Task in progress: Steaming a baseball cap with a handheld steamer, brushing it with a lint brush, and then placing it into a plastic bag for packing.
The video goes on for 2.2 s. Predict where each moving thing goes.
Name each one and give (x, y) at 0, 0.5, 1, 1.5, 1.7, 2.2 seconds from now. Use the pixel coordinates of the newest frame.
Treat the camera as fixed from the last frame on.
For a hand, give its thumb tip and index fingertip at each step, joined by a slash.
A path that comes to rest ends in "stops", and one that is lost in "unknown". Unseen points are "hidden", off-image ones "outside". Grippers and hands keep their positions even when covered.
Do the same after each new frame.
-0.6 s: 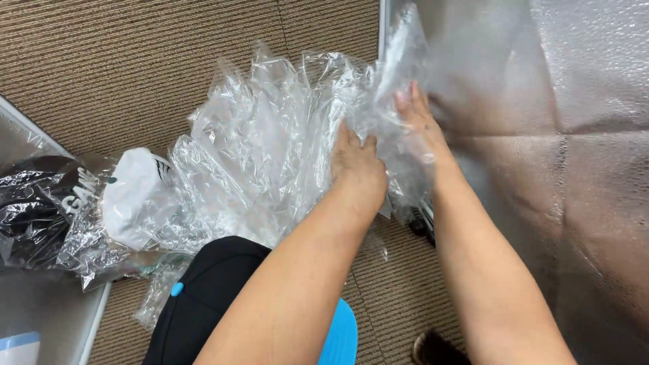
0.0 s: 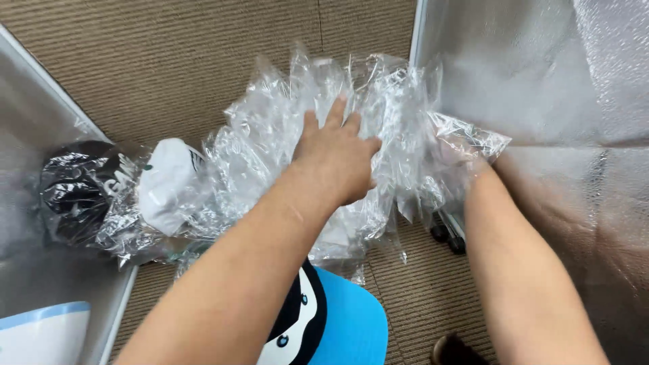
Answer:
black and blue baseball cap: (304, 319) (304, 319) outside outside outside outside
clear plastic bag: (456, 147) (487, 135) stops
left hand: (377, 180)/(378, 144) (340, 250)/(319, 199) outside outside outside outside
right hand: (461, 106)/(456, 123) (489, 237)/(452, 244) outside/(332, 340) outside outside outside

